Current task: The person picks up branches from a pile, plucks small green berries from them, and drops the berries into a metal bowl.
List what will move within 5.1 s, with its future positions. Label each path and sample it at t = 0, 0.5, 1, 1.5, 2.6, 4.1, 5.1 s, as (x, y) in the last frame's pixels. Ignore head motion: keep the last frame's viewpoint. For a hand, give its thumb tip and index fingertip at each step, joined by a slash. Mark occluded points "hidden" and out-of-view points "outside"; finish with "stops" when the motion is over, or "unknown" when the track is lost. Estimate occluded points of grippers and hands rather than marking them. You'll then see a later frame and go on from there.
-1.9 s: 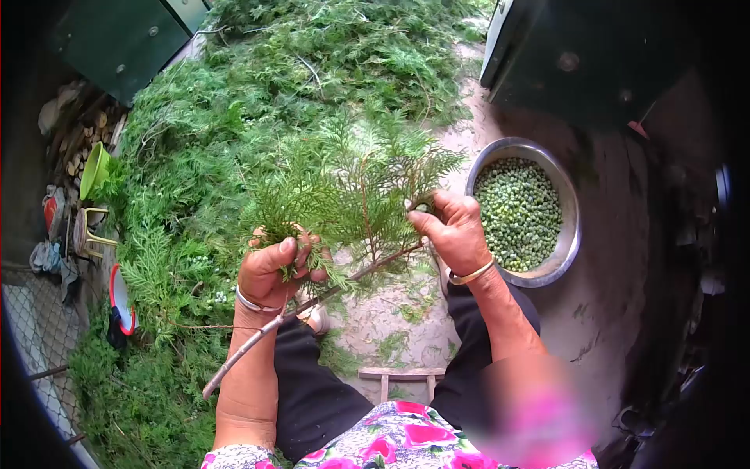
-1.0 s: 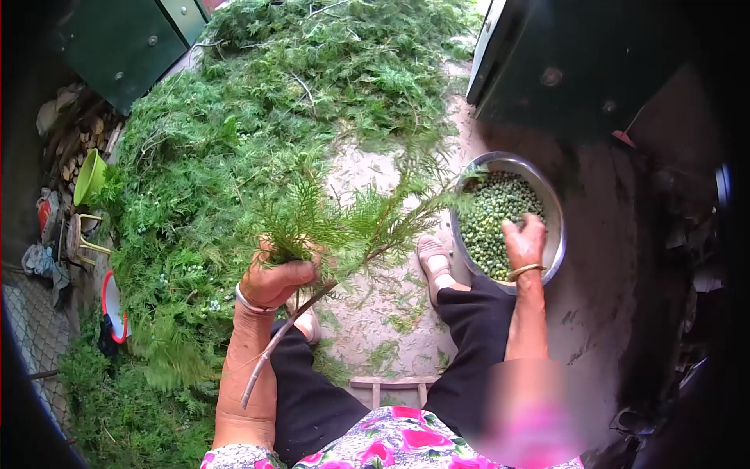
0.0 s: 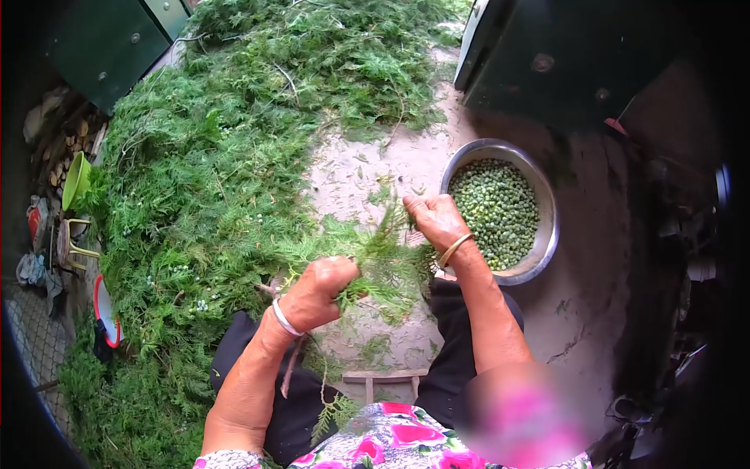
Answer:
cypress branch with thick bare stem: (352, 260) (349, 251) (353, 250) (370, 246) (341, 232) hidden hidden
left hand: (337, 296)/(343, 286) (340, 288)/(333, 276) (321, 288)/(336, 265) (349, 280)/(341, 274) (346, 242)/(329, 201) (237, 186)/(232, 179) (182, 311)/(177, 296)
right hand: (406, 201)/(413, 203) (422, 193)/(412, 190) (420, 196)/(418, 188) (425, 201)/(421, 188) (314, 291)/(314, 290) (373, 225)/(376, 224) (326, 248)/(328, 245)

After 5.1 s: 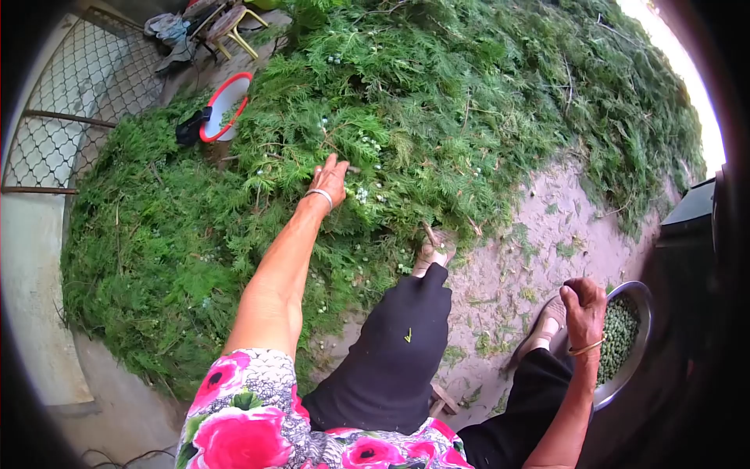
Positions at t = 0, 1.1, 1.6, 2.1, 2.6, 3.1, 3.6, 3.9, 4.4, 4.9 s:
long cypress branch with berry clusters: (342, 197) (335, 197) (307, 225) (318, 236) (318, 236) (318, 236) hidden hidden hidden hidden
bushy green cypress sprig: hidden hidden hidden (319, 179) (323, 171) (544, 265) (544, 256) (528, 264) (516, 266) (551, 241)
left hand: (335, 183)/(343, 164) (322, 193)/(324, 176) (348, 224)/(352, 224) (303, 198)/(304, 170) (338, 197)/(341, 204) (543, 317)/(548, 305) (551, 329)/(555, 315) (543, 327)/(542, 324) (525, 306)/(520, 310) (576, 305)/(577, 297)
right hand: (566, 290)/(567, 289) (561, 294)/(563, 291) (561, 299)/(564, 294) (552, 297)/(558, 292) (555, 297)/(558, 294) (617, 318)/(626, 298) (590, 332)/(604, 316) (586, 324)/(595, 315) (660, 361)/(664, 352) (605, 368)/(607, 366)

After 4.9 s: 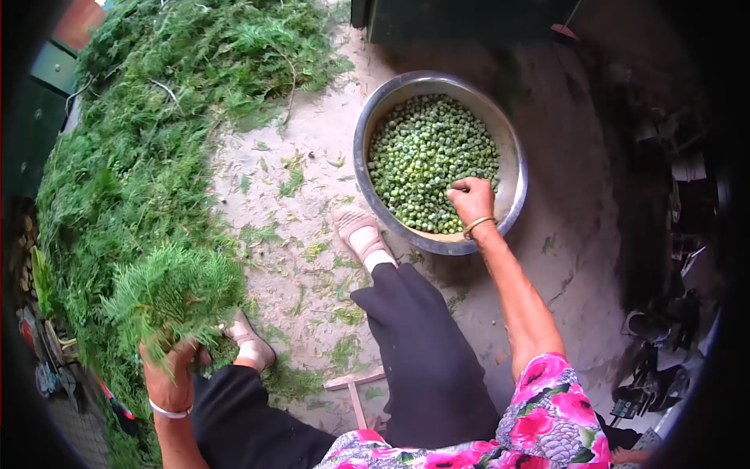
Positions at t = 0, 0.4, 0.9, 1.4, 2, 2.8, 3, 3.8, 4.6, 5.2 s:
bushy green cypress sprig: (173, 295) (198, 312) (202, 319) (203, 325) (214, 271) (315, 289) (338, 292) stops
small twig with berries: hidden hidden hidden (387, 170) (384, 191) (213, 369) (258, 326) hidden hidden hidden
left hand: (190, 343)/(188, 333) (223, 329)/(219, 313) (232, 330)/(226, 312) (230, 328)/(220, 309) (225, 331)/(224, 325) (185, 350)/(198, 353) (192, 343)/(196, 332) (202, 304)/(204, 291) (203, 435)/(206, 436) (192, 420)/(178, 409)
right hand: (447, 192)/(450, 185) (416, 177)/(427, 174) (439, 180)/(444, 180) (391, 180)/(386, 177) (390, 197)/(386, 188) (218, 375)/(229, 374) (258, 343)/(263, 323) (279, 354)/(274, 338) (279, 346)/(274, 330) (264, 338)/(254, 314)

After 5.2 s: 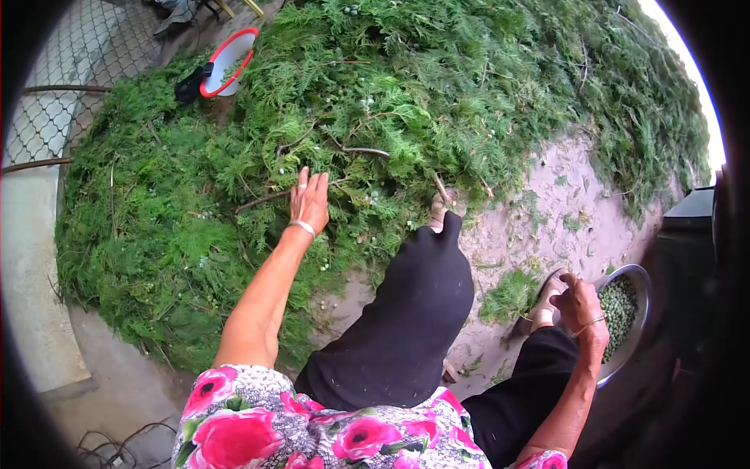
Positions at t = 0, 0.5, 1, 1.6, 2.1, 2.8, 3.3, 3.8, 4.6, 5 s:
long cypress branch with berry clusters: (328, 185) (329, 163) (653, 133) (624, 255) (631, 274) (621, 274) (632, 278) (630, 274) (623, 266) (624, 268)
left hand: (317, 197)/(325, 175) (332, 165)/(331, 163) (636, 171)/(641, 165) (611, 279)/(613, 270) (649, 262)/(648, 240) (642, 267)/(641, 249) (644, 270)/(651, 258) (646, 246)/(644, 249) (642, 241)/(636, 236) (645, 243)/(638, 242)
right hand: (557, 298)/(564, 280) (555, 299)/(565, 278) (647, 274)/(648, 243) (654, 269)/(647, 274) (643, 278)/(633, 284) (632, 271)/(620, 280) (645, 289)/(636, 292) (644, 279)/(634, 298) (635, 272)/(625, 291) (634, 278)/(623, 288)

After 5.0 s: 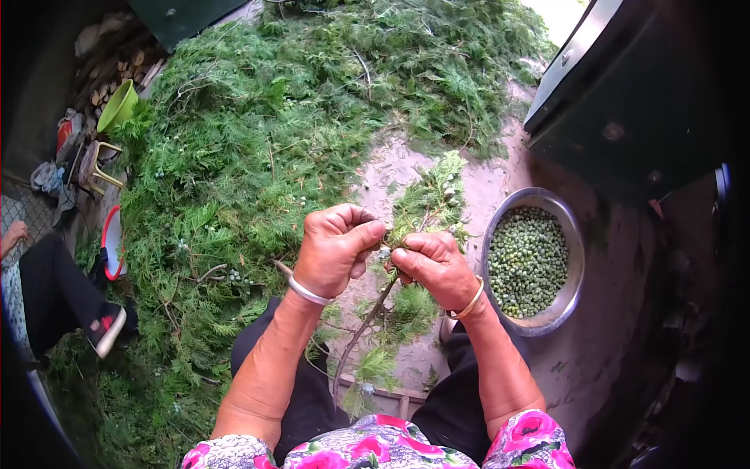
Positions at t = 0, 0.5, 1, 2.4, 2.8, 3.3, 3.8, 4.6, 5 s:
long cypress branch with berry clusters: (407, 246) (411, 249) (402, 250) (408, 258) (410, 254) (408, 257) (403, 259) (409, 263) (422, 265)
handful of green berries: hidden (328, 223) hidden hidden hidden hidden hidden hidden (355, 254)
left hand: (379, 221)/(377, 225) (320, 193)/(338, 207) (379, 229)/(375, 230) (392, 245)/(393, 243) (387, 242)/(393, 236) (392, 254)/(397, 239) (388, 248)/(385, 246) (397, 256)/(393, 258) (361, 232)/(366, 234)
right hand: (395, 257)/(395, 272) (410, 256)/(408, 273) (396, 261)/(402, 275) (425, 257)/(419, 273) (423, 248)/(416, 262) (419, 244)/(416, 260) (402, 254)/(413, 274) (398, 259)/(410, 273) (413, 240)/(422, 260)

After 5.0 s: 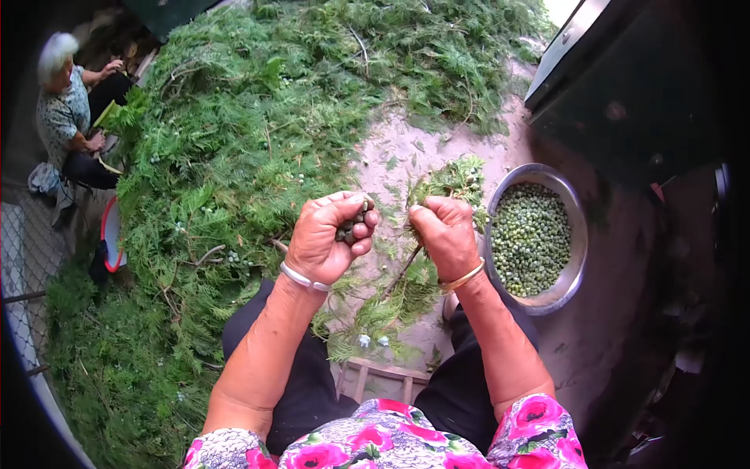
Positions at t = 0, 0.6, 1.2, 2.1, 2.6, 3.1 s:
long cypress branch with berry clusters: (424, 234) (430, 273) (445, 240) (195, 301) (187, 434) (195, 395)
handful of green berries: (353, 223) (595, 198) hidden hidden hidden hidden
left hand: (359, 199)/(364, 202) (642, 127)/(582, 107) (405, 263)/(394, 242) (159, 311)/(165, 225) (170, 433)/(163, 403) (203, 399)/(203, 386)
right hand: (414, 209)/(424, 229) (392, 212)/(391, 192) (447, 189)/(440, 205) (410, 444)/(409, 431) outside outside

